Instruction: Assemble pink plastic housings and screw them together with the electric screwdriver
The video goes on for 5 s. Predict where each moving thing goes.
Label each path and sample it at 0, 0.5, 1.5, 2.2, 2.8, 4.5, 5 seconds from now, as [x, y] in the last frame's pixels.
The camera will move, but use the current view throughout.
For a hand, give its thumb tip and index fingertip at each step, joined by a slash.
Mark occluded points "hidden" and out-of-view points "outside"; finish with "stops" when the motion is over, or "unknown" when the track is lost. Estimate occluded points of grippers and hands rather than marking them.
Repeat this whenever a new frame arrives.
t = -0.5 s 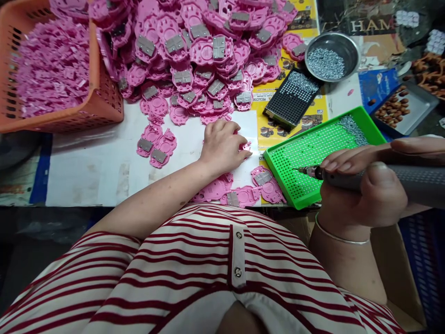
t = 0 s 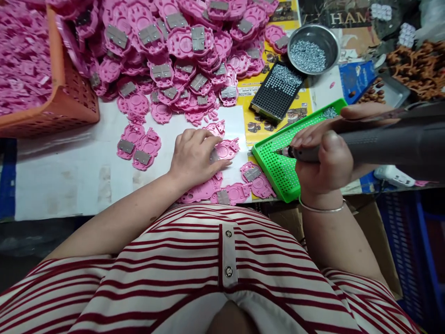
grey electric screwdriver: [379, 148] [364, 117] [358, 117] [355, 115] [356, 116] hidden hidden
left hand: [230, 160]/[222, 140] [234, 155]/[229, 142] [237, 149]/[231, 136] [237, 146]/[233, 141] [238, 145]/[236, 142] [234, 154]/[229, 150] [234, 155]/[231, 150]
right hand: [324, 134]/[345, 112] [284, 123]/[295, 98] [284, 127]/[293, 103] [285, 127]/[289, 103] [283, 129]/[286, 110] unknown

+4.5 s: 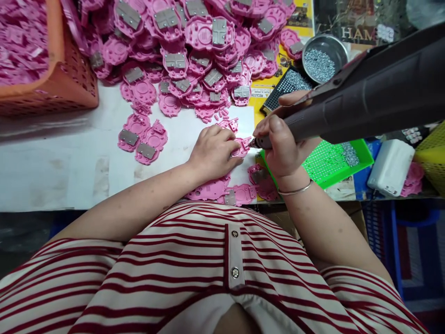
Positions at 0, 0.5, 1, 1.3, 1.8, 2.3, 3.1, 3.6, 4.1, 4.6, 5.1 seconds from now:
grey electric screwdriver: hidden hidden [385, 98] [411, 141] [397, 132] [395, 138] [366, 133] [384, 136] [403, 138] [421, 141] [407, 139]
pink housing with metal plate: [237, 147] [238, 147] [237, 147] [231, 136] stops
left hand: [243, 156]/[237, 151] [243, 157]/[238, 151] [243, 156]/[239, 151] [247, 167]/[244, 162] [248, 167]/[244, 161] [247, 167]/[244, 161] [250, 166]/[243, 162] [249, 165]/[242, 161] [247, 165]/[243, 160] stops

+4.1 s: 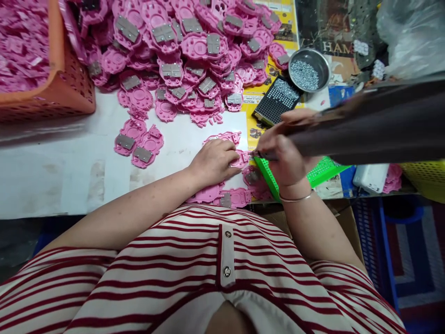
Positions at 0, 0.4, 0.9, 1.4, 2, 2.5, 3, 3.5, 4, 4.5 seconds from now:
grey electric screwdriver: [369, 138] [383, 140] [374, 138] [378, 137] [337, 83] [340, 81] [344, 79] [382, 137] [381, 144] [393, 160]
pink housing with metal plate: [225, 138] [225, 138] [225, 138] [229, 141] [232, 141] [234, 141] [234, 141] [238, 143] [241, 143] [227, 141]
left hand: [241, 166]/[237, 161] [242, 168]/[238, 161] [242, 169]/[238, 161] [235, 149]/[234, 138] [237, 146]/[235, 138] [238, 146]/[239, 138] [238, 147]/[239, 139] [240, 148]/[240, 137] [239, 148]/[240, 137] [257, 164]/[259, 159]

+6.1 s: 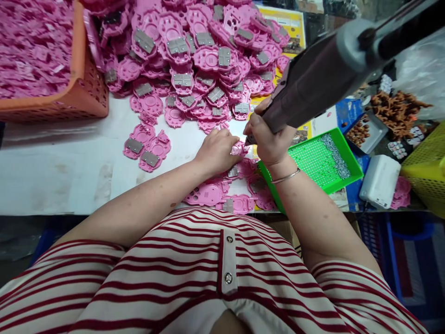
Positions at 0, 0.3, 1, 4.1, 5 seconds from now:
grey electric screwdriver: hidden [395, 131] [348, 167] [383, 172] [380, 163]
pink housing with metal plate: [154, 152] [154, 152] [154, 152] [239, 164] [241, 164]
left hand: [242, 154]/[237, 146] [236, 149]/[234, 141] [237, 179]/[240, 159] [240, 171]/[234, 159] [244, 173]/[243, 160]

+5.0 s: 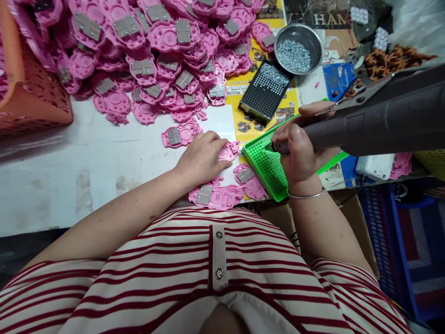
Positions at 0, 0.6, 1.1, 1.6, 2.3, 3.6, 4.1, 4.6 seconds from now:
grey electric screwdriver: [369, 125] [328, 119] [341, 124] [356, 130] [365, 124] hidden hidden [246, 228]
pink housing with metal plate: [215, 196] [215, 196] [215, 196] [215, 196] [215, 196] [215, 196] [222, 190] [218, 195]
left hand: [230, 161]/[228, 148] [231, 156]/[228, 146] [230, 155]/[229, 146] [232, 155]/[230, 145] [232, 156]/[230, 146] [231, 153]/[233, 143] [226, 200]/[240, 167] [218, 209]/[217, 173]
right hand: [291, 127]/[299, 113] [243, 128]/[241, 110] unknown

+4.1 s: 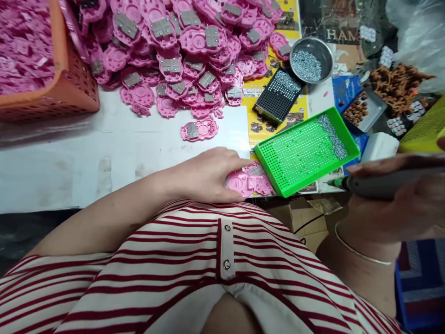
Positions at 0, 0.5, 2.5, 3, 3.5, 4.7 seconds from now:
pink housing with metal plate: [199, 130] [199, 130] [199, 130] [193, 133] [186, 145] [161, 155]
left hand: [241, 193]/[253, 164] [231, 201]/[229, 170] unknown

